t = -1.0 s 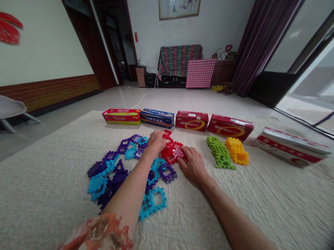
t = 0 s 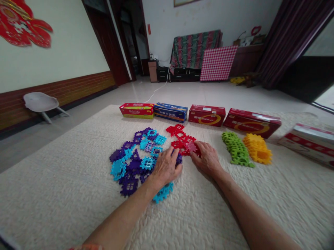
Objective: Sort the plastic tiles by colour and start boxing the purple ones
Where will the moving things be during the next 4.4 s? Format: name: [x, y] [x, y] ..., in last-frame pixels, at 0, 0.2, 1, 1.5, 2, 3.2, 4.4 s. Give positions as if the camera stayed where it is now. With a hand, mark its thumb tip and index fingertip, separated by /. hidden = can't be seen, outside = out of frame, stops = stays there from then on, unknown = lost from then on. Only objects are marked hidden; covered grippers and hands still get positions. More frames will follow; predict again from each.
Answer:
pile of purple and blue tiles: [140, 162] [141, 163] [138, 160] [136, 156] stops
pile of red tiles: [183, 142] [183, 142] [183, 142] [183, 142] [182, 145] [183, 155] [183, 157]
left hand: [180, 165]/[179, 150] [177, 165]/[178, 154] [178, 190]/[183, 177] [179, 144]/[180, 141] [184, 131]/[184, 131] [184, 131]/[185, 132] [184, 135]/[186, 136]
right hand: [192, 152]/[193, 144] [192, 151]/[193, 143] [192, 151]/[193, 143] [192, 152]/[193, 143] [197, 151]/[196, 143] [193, 155]/[192, 147] [209, 147]/[205, 145]

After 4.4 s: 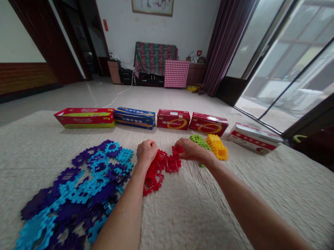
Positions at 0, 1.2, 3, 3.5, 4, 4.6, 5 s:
red square tile: [173, 164] [173, 164] [178, 160] [177, 158] [181, 143] stops
left hand: [153, 144]/[156, 144] [153, 143]/[155, 144] [153, 143]/[155, 144] [154, 143]/[155, 144] [154, 144]/[156, 144] [152, 144]/[154, 143] [146, 150]/[151, 148]
right hand: [181, 153]/[176, 151] [179, 155]/[173, 147] [181, 156]/[179, 161] [181, 166]/[176, 156] [183, 148]/[179, 141] [167, 166]/[164, 150] [148, 187]/[146, 166]

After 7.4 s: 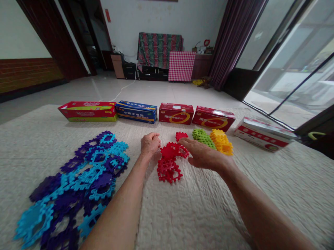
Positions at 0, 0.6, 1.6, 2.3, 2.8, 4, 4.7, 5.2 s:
red square tile: [182, 151] [182, 136] [181, 136] [182, 137] [183, 137] [183, 137] [183, 137] hidden
red square tile: [169, 151] [169, 151] [169, 151] [169, 151] [169, 151] hidden [189, 157] [183, 135]
left hand: [156, 138]/[160, 134] [157, 138]/[160, 135] [156, 137]/[160, 134] [157, 137]/[161, 135] [156, 137]/[159, 133] [156, 135]/[159, 132] [175, 150]/[181, 149] [172, 143]/[175, 140]
right hand: [192, 155]/[176, 145] [183, 142]/[180, 133] [183, 140]/[177, 131] stops

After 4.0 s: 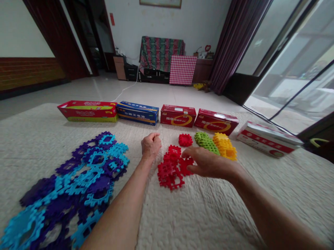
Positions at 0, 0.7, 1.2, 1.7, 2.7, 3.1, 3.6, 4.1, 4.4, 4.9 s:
red square tile: hidden [192, 161] [185, 138] [185, 139] [185, 139] [185, 139] hidden hidden hidden hidden
red cut-out square tile: hidden hidden hidden [170, 156] [177, 158] [178, 160] [186, 141] stops
left hand: [158, 138]/[161, 134] [177, 154]/[184, 153] [174, 146]/[177, 143] [167, 139]/[168, 136] [165, 138]/[166, 135] [165, 138]/[166, 135] [165, 138]/[166, 135] [164, 138]/[165, 135] [159, 136]/[159, 131] [162, 137]/[163, 133]

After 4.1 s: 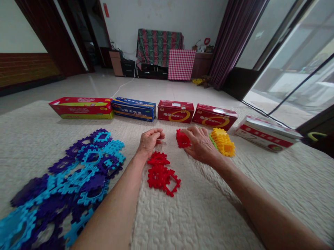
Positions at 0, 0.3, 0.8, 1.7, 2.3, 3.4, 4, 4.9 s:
red triangular tile: hidden hidden [162, 157] [168, 152] [164, 154] stops
red cut-out square tile: hidden hidden hidden [161, 177] [160, 176] [184, 141] [184, 140] hidden
red square frame tile: [171, 184] [171, 184] [171, 184] [171, 184] [171, 184] [171, 184] [171, 184] [187, 146]
left hand: [161, 134]/[162, 131] [156, 132]/[156, 127] [158, 133]/[160, 129] [157, 134]/[160, 131] [155, 133]/[156, 128] stops
right hand: [185, 145]/[181, 132] [175, 154]/[170, 149] [169, 161]/[164, 162] [177, 156]/[176, 160] [159, 182]/[156, 172] [190, 146]/[182, 133] [177, 173]/[174, 165] [191, 155]/[180, 140]

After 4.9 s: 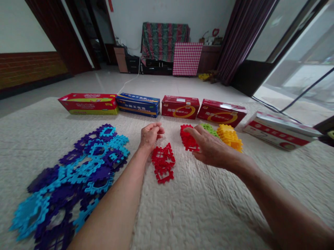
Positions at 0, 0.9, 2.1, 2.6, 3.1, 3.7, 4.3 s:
red triangular tile: [170, 160] [170, 160] [169, 155] [171, 154] [171, 153] stops
red window tile: [159, 154] [159, 154] [159, 154] [159, 154] [160, 154] [173, 132] [191, 143]
right hand: [195, 151]/[184, 135] [185, 150]/[177, 143] [176, 149]/[172, 143] [170, 156]/[167, 156] [165, 159]/[165, 159] [181, 135]/[177, 135] [199, 142]/[194, 143]

